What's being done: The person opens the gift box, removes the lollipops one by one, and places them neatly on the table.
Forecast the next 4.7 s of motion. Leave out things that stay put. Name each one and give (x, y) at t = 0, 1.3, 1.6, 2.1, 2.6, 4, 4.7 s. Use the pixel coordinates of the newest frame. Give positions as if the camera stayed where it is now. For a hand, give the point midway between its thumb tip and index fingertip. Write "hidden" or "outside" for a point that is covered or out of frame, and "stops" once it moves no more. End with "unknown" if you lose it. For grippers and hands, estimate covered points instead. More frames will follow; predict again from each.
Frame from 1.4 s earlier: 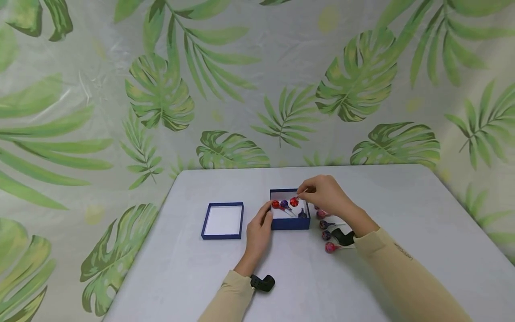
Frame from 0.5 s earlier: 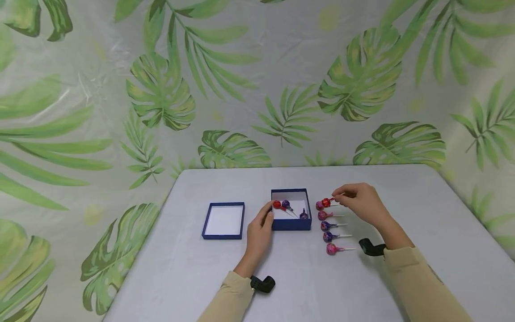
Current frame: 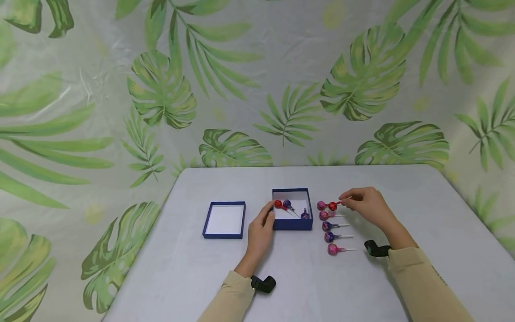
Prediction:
right hand: (344, 199) (350, 208) (349, 210) (346, 215) (346, 214) (308, 197) (291, 201)

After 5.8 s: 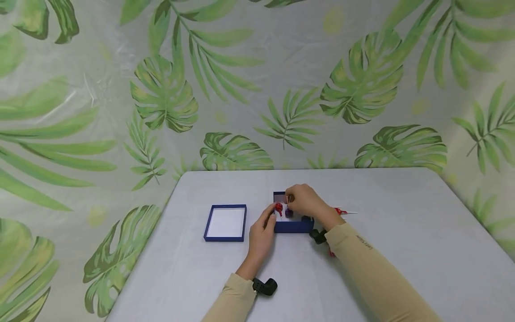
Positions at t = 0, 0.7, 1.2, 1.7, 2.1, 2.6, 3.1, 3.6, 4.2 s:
purple lollipop: (289, 213) (288, 203) (299, 201) (319, 206) (330, 212) (336, 220) (338, 221) stops
right hand: (290, 204) (296, 196) (309, 190) (331, 195) (342, 202) (350, 210) (353, 215) (354, 219) (355, 222)

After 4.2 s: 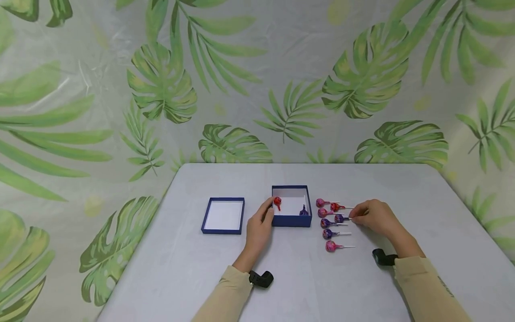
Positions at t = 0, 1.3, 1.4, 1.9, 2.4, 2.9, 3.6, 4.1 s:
right hand: (353, 218) (353, 205) (351, 203) (339, 200) (306, 194) (285, 198) (280, 201) (280, 200)

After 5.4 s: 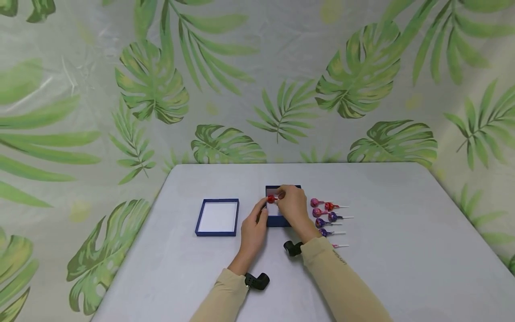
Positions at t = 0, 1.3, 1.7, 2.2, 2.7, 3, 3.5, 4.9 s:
red lollipop: (271, 199) (275, 197) (283, 195) (303, 192) (322, 195) (330, 200) (338, 209) (338, 228)
right hand: (280, 195) (286, 188) (296, 187) (315, 187) (335, 190) (344, 193) (354, 202) (355, 224)

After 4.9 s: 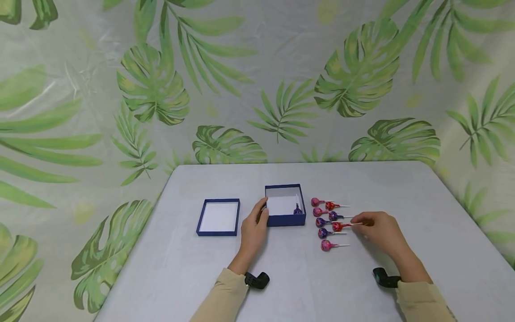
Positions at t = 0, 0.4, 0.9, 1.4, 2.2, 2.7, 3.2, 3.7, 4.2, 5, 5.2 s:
right hand: (355, 224) (355, 226) (353, 227) (356, 218) (330, 202) (309, 198) (295, 205) (289, 207) (287, 207) (285, 202) (282, 203)

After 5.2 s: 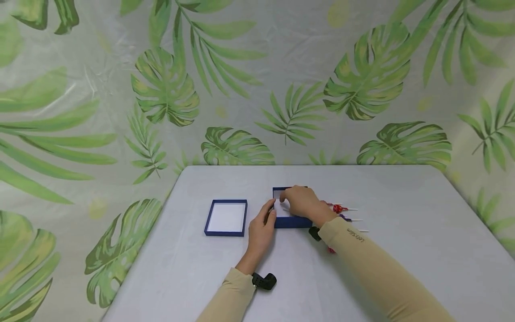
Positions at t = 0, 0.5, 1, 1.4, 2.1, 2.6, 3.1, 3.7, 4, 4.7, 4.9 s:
purple lollipop: hidden (291, 214) (288, 212) (291, 207) (296, 199) (305, 196) (319, 201) (334, 215) (340, 222) (348, 236) (348, 238)
right hand: (289, 205) (290, 203) (295, 201) (300, 198) (308, 192) (318, 189) (333, 194) (349, 208) (356, 216) (364, 230) (363, 231)

